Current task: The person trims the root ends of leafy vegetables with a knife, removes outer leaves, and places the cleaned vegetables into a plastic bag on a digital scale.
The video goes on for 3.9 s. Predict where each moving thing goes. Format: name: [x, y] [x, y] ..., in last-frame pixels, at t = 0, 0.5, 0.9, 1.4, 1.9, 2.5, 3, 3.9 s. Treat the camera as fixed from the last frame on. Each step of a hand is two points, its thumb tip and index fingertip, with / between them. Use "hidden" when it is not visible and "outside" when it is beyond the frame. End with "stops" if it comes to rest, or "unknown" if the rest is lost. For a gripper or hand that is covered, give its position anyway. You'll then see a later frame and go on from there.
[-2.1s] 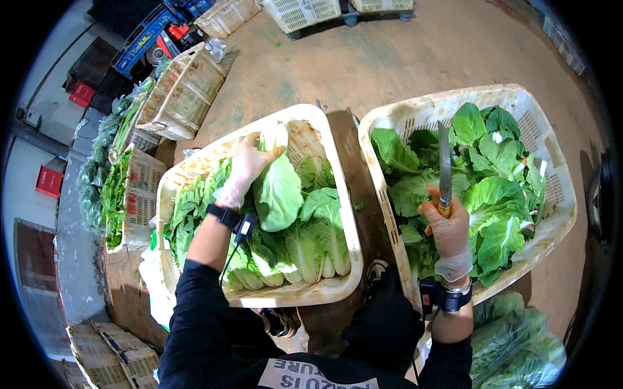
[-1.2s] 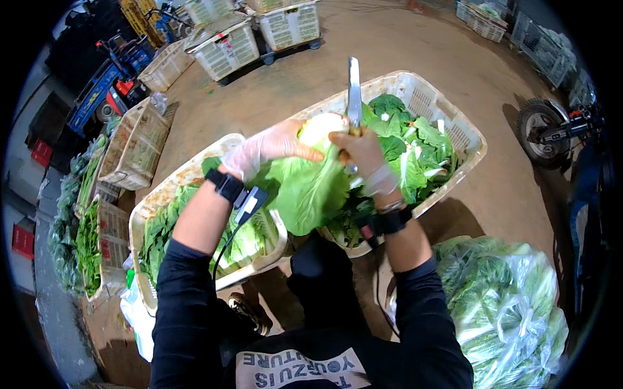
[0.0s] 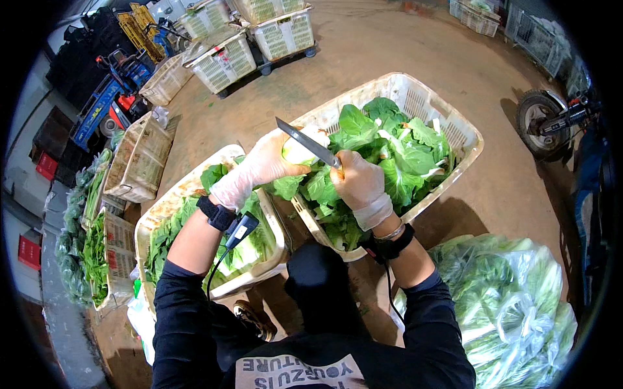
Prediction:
knife with yellow handle: [313, 147] [314, 147] [363, 164] [377, 219] [411, 242] [154, 300] [154, 377] [138, 366]
napa cabbage head: [292, 159] [283, 152] [266, 144] [192, 238] [210, 222] outside outside outside
left hand: [305, 173]/[299, 132] [303, 162]/[301, 128] [292, 156]/[279, 121] [183, 203]/[201, 186] [166, 240]/[177, 216] outside [187, 388]/[178, 382] outside
right hand: [334, 165]/[342, 163] [333, 167]/[341, 163] [365, 187]/[369, 187] [380, 219]/[382, 235] [413, 248]/[410, 262] [171, 317]/[162, 302] [166, 381]/[165, 378] [151, 381]/[150, 378]

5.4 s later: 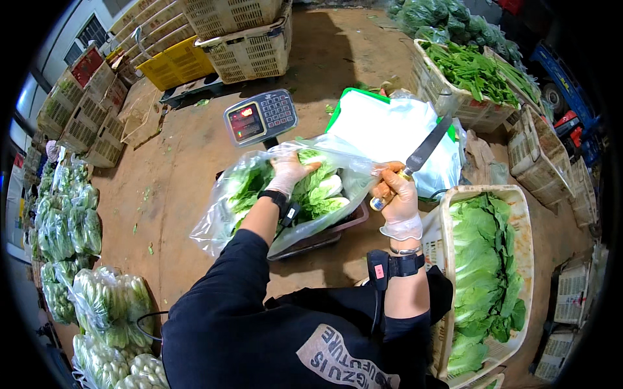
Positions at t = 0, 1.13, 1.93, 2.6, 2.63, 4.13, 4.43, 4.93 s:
knife with yellow handle: [417, 160] hidden outside outside outside outside outside outside
napa cabbage head: [313, 187] [342, 193] hidden hidden hidden hidden hidden hidden
napa cabbage head: hidden hidden [523, 340] [510, 306] [511, 303] outside outside outside
clear plastic bag of cabbages: [284, 193] [301, 192] [365, 223] stops
left hand: [319, 166]/[295, 144] [306, 162]/[310, 166] [477, 301]/[462, 278] [490, 306]/[498, 304] [492, 303]/[499, 301] outside outside outside
right hand: [388, 172]/[389, 171] [385, 176]/[381, 179] [501, 384]/[503, 377] outside outside outside outside outside

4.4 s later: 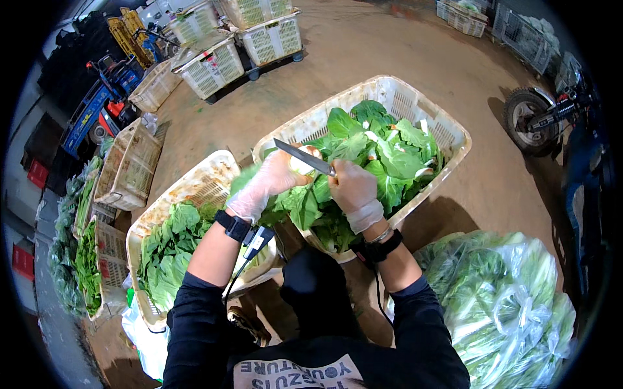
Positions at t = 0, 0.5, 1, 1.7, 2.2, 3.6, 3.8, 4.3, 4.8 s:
knife with yellow handle: [310, 159] [369, 164] [308, 156] [333, 133] [336, 121] [338, 153] [353, 157] [336, 133] [321, 142]
napa cabbage head: [294, 177] [293, 176] [292, 185] [290, 207] [258, 194] [217, 167] [225, 161] [243, 160] [245, 158]
narrow leaf with white stalk: hidden hidden hidden [312, 199] [330, 212] hidden hidden hidden hidden
left hand: [311, 180]/[311, 152] [314, 182]/[311, 154] [306, 192]/[305, 168] [309, 179]/[309, 152] [276, 164]/[282, 158] [187, 173]/[188, 163] [197, 168]/[199, 159] [212, 165]/[216, 158] [212, 172]/[229, 163]
right hand: [333, 173]/[338, 169] [366, 174]/[372, 174] [320, 178]/[318, 154] [317, 157]/[321, 157] [333, 151]/[331, 146] [344, 172]/[350, 168] [358, 173]/[365, 168] [316, 161]/[324, 158] [312, 168]/[318, 160]

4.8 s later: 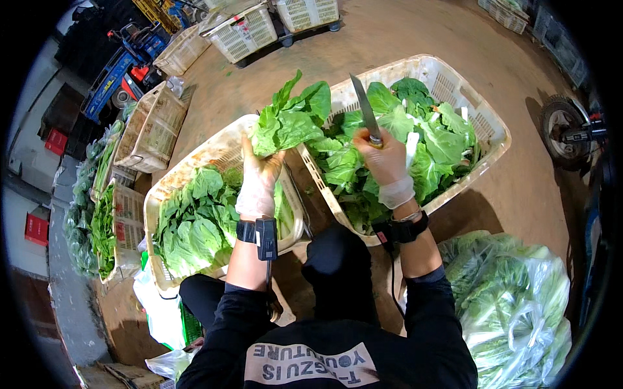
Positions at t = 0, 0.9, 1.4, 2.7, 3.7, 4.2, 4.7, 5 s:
knife with yellow handle: [368, 115] [333, 112] [393, 135] [275, 163] [144, 316] [152, 341] stops
napa cabbage head: [282, 123] [296, 138] [268, 176] [181, 270] outside [206, 379] [220, 374] [212, 368]
clear plastic bag of cabbages: [173, 366] [173, 366] [173, 366] [173, 366] [173, 366] outside outside outside
left hand: [243, 135]/[263, 127] [261, 139]/[278, 131] [228, 170]/[247, 151] [161, 288]/[154, 267] outside [196, 367]/[190, 360] [211, 361]/[199, 363] [199, 353]/[193, 357]
right hand: [355, 141]/[362, 133] [336, 139]/[340, 127] [385, 157]/[388, 160] [283, 194]/[287, 176] [161, 332]/[157, 314] [166, 353]/[167, 353] stops

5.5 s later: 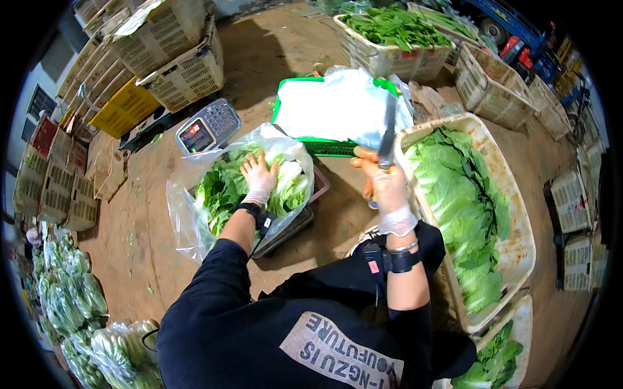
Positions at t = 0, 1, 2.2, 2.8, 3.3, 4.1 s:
knife with yellow handle: [386, 150] [541, 302] [544, 304] [529, 342] [527, 342] [531, 369]
napa cabbage head: [263, 180] [269, 195] hidden hidden hidden hidden
napa cabbage head: hidden hidden [538, 277] [523, 336] [519, 342] [516, 351]
left hand: [279, 164]/[259, 154] [273, 157]/[265, 157] [530, 280]/[556, 266] [517, 340]/[534, 333] [514, 345]/[531, 338] [520, 357]/[525, 351]
right hand: [365, 161]/[362, 155] [533, 297]/[532, 297] [534, 301]/[536, 300] [515, 356]/[515, 360] [510, 359]/[511, 362] [519, 372]/[522, 374]

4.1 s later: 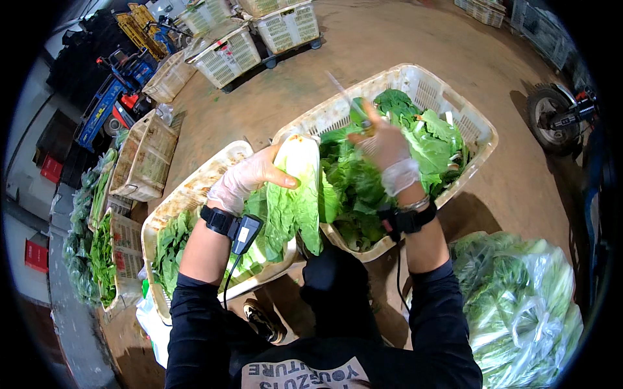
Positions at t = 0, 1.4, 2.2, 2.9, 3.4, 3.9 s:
knife with yellow handle: [350, 103] [402, 114] [216, 227] [244, 197] [252, 200] [240, 208]
napa cabbage head: [295, 190] [393, 196] outside outside outside outside
left hand: [298, 184]/[310, 151] [335, 131]/[308, 92] outside outside outside outside
right hand: [355, 132]/[363, 116] [402, 147]/[373, 139] [215, 237]/[219, 237] [244, 209]/[247, 210] [252, 216]/[257, 214] [242, 219]/[244, 218]

